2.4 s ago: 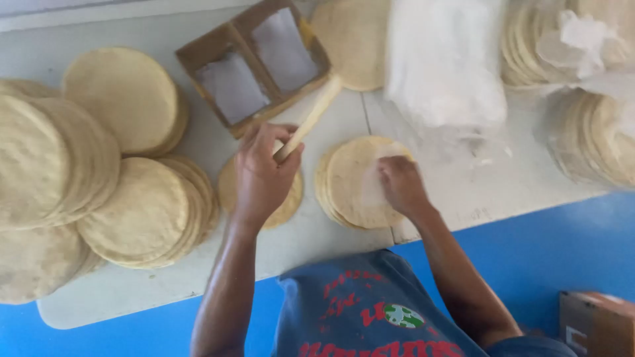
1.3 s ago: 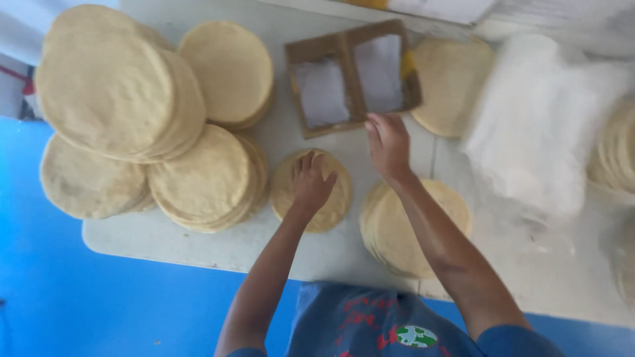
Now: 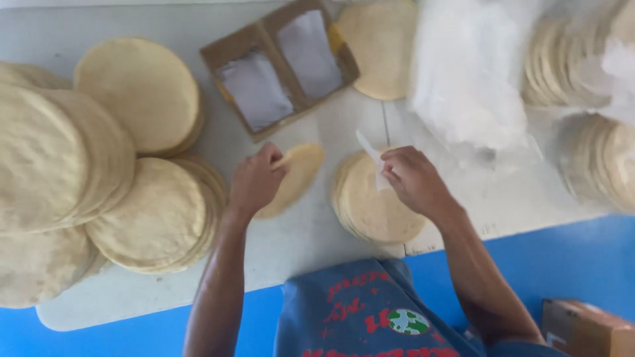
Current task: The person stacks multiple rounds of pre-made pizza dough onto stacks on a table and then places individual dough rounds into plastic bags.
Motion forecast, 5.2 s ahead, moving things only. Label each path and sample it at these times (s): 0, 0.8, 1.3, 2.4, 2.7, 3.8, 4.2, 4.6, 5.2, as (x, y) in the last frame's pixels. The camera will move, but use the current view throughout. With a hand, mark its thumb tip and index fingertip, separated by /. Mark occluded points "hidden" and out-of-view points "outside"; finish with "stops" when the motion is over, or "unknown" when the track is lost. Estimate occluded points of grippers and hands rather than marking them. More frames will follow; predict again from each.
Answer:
stack of pizza dough rounds: (379, 196) (364, 199) (337, 203) (432, 188) (416, 190) (380, 199) (357, 216) (374, 214) (374, 214)
pizza dough round: (288, 180) (368, 199) (337, 202) (473, 180) (454, 176) hidden hidden hidden hidden
left hand: (286, 166)/(278, 159) (342, 182)/(315, 170) (288, 183)/(296, 186) (401, 202)/(384, 166) (403, 206)/(367, 165) (336, 204)/(307, 170) (319, 224)/(292, 200) (440, 209)/(445, 200) (463, 193)/(473, 175)
right hand: (386, 173)/(388, 167) (406, 187)/(405, 175) (381, 194)/(370, 184) (437, 170)/(406, 150) (426, 163)/(397, 145) (415, 169)/(388, 165) (385, 191)/(376, 187) (474, 153)/(495, 130) (444, 147)/(441, 151)

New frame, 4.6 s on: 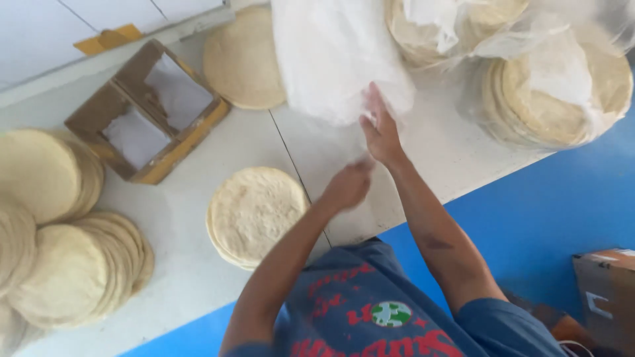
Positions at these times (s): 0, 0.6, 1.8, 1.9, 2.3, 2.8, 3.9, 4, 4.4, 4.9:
stack of pizza dough rounds: (258, 216) (258, 216) (258, 216) (258, 216) (258, 216) (258, 216) (258, 216) (258, 216) (266, 195) (254, 207)
clear plastic bag: (352, 114) (361, 116) (313, 200) (303, 212) (252, 214) (222, 206) (232, 153) (228, 149) (222, 160) (244, 168)
left hand: (365, 180)/(369, 170) (369, 157)/(371, 137) (274, 225)/(271, 213) (275, 217)/(274, 219) (198, 220)/(199, 222) (148, 214)/(147, 216) (166, 181)/(163, 183) (168, 173)/(129, 172) (237, 175)/(231, 162) (254, 167)/(268, 176)
right hand: (366, 116)/(371, 86) (357, 119)/(360, 124) (346, 215)/(323, 159) (315, 193)/(301, 174) (302, 188)/(295, 166) (295, 185)/(296, 169) (284, 114)/(286, 108) (265, 105)/(265, 97) (269, 153)/(282, 165) (248, 176)/(256, 174)

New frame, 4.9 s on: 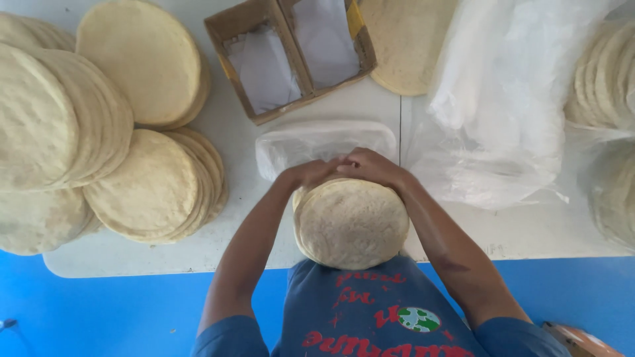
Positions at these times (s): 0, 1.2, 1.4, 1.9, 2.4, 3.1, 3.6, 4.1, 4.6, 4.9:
stack of pizza dough rounds: (351, 220) (347, 226) (347, 226) (347, 226) (347, 226) (347, 226) (347, 226) (344, 224) (355, 211) (350, 187)
clear plastic bag: (325, 147) (350, 154) (346, 197) (334, 226) (342, 235) (341, 238) (329, 222) (334, 233) (343, 233) (344, 209)
left hand: (339, 154)/(342, 165) (302, 150)/(293, 149) (284, 194)/(281, 192) (275, 243)/(281, 224) (314, 273)/(307, 254) (289, 312)/(288, 309) (282, 241)/(283, 235) (303, 261)/(297, 245) (291, 192)/(287, 189) (307, 206)/(323, 219)
right hand: (340, 169)/(340, 165) (405, 160)/(401, 155) (406, 206)/(409, 203) (390, 240)/(388, 229) (389, 268)/(385, 260) (422, 315)/(417, 306) (389, 254)/(390, 249) (377, 268)/(380, 258) (417, 200)/(413, 198) (381, 219)/(373, 209)

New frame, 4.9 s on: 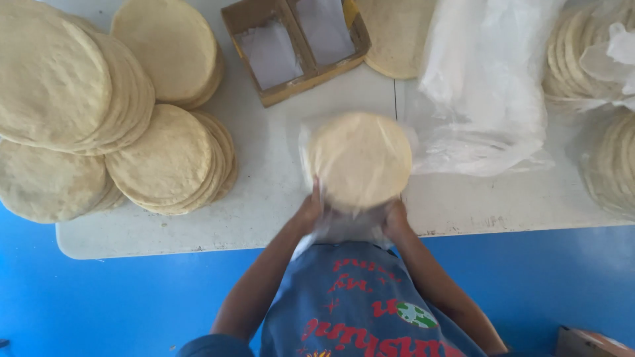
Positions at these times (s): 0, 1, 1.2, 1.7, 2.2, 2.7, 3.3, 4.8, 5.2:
stack of pizza dough rounds: (358, 162) (348, 167) (348, 167) (337, 184) (332, 179) (339, 195) (355, 182) stops
clear plastic bag: (352, 185) (306, 198) (305, 197) (298, 201) (285, 156) (296, 179) (303, 169) (308, 171) (322, 176)
left hand: (317, 180)/(332, 196) (227, 240)/(227, 222) (286, 261)/(286, 259) (306, 192)/(310, 195) (261, 170)/(270, 161) (292, 163)/(304, 158) (293, 203)/(275, 177) (317, 173)/(307, 154) (381, 203)/(361, 159)
right hand: (389, 189)/(381, 183) (371, 212)/(371, 187) (395, 152)/(401, 123) (357, 169)/(369, 137) (314, 134)/(329, 124) (287, 149)/(287, 129) (289, 160)/(292, 155) (278, 180)/(267, 169) (280, 152)/(260, 155)

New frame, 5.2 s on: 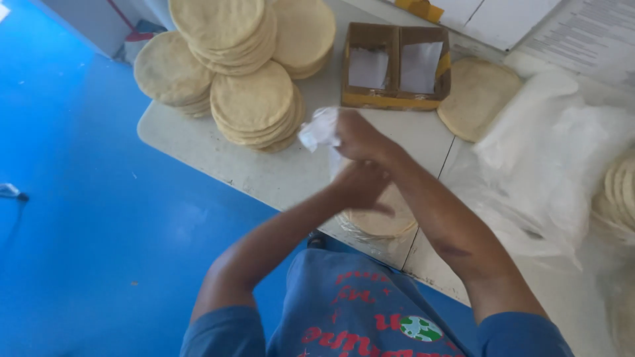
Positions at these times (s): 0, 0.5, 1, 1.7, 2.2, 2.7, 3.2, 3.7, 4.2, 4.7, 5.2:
stack of pizza dough rounds: (377, 200) (377, 200) (377, 200) (377, 200) (377, 200) (377, 200) (369, 196) (403, 235) outside (584, 228) (584, 228)
clear plastic bag: (352, 169) (360, 192) (363, 183) (349, 186) (351, 188) (343, 183) (356, 191) (431, 252) (617, 270) (579, 239) (579, 239)
clear plastic bag: hidden hidden hidden hidden hidden hidden hidden hidden (449, 179) (427, 163) (453, 154)
left hand: (391, 216)/(390, 171) (339, 189)/(348, 183) (344, 170)/(345, 172) (331, 171)/(332, 170) (325, 172)/(323, 169) (314, 144)/(321, 145) (275, 126)/(293, 128) (384, 195)/(399, 220) (440, 177)/(444, 166) (431, 239)/(422, 212) (361, 192)/(360, 172)
right hand: (329, 129)/(314, 124) (353, 163)/(357, 160) (323, 187)/(327, 180) (328, 175)/(336, 174) (329, 166)/(336, 171) (321, 176)/(331, 168) (345, 180)/(350, 181) (438, 236)/(437, 236) (613, 243)/(605, 260) (554, 275)/(518, 245) (502, 184)/(477, 173)

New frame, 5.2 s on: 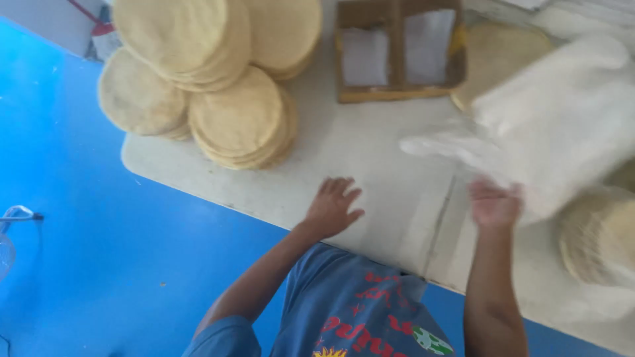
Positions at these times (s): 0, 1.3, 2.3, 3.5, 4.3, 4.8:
stack of pizza dough rounds: (181, 35) (191, 34) (313, 178) (306, 186) stops
pizza dough round: hidden (194, 30) (315, 177) (412, 207) stops
pizza dough round: hidden hidden hidden (301, 179) (299, 183) (367, 124)
small white paper sheet: hidden hidden hidden (348, 58) (358, 47) (405, 209)
left hand: (361, 214)/(358, 191) (124, 10)/(153, 33) (276, 172)/(269, 167) (308, 171)/(301, 135) (294, 162)/(291, 151) (353, 151)/(349, 130)
right hand: (517, 186)/(490, 174) (217, 15)/(225, 30) (345, 195)/(348, 183) (341, 68)/(343, 64) (370, 63)/(370, 53) (395, 227)/(396, 209)

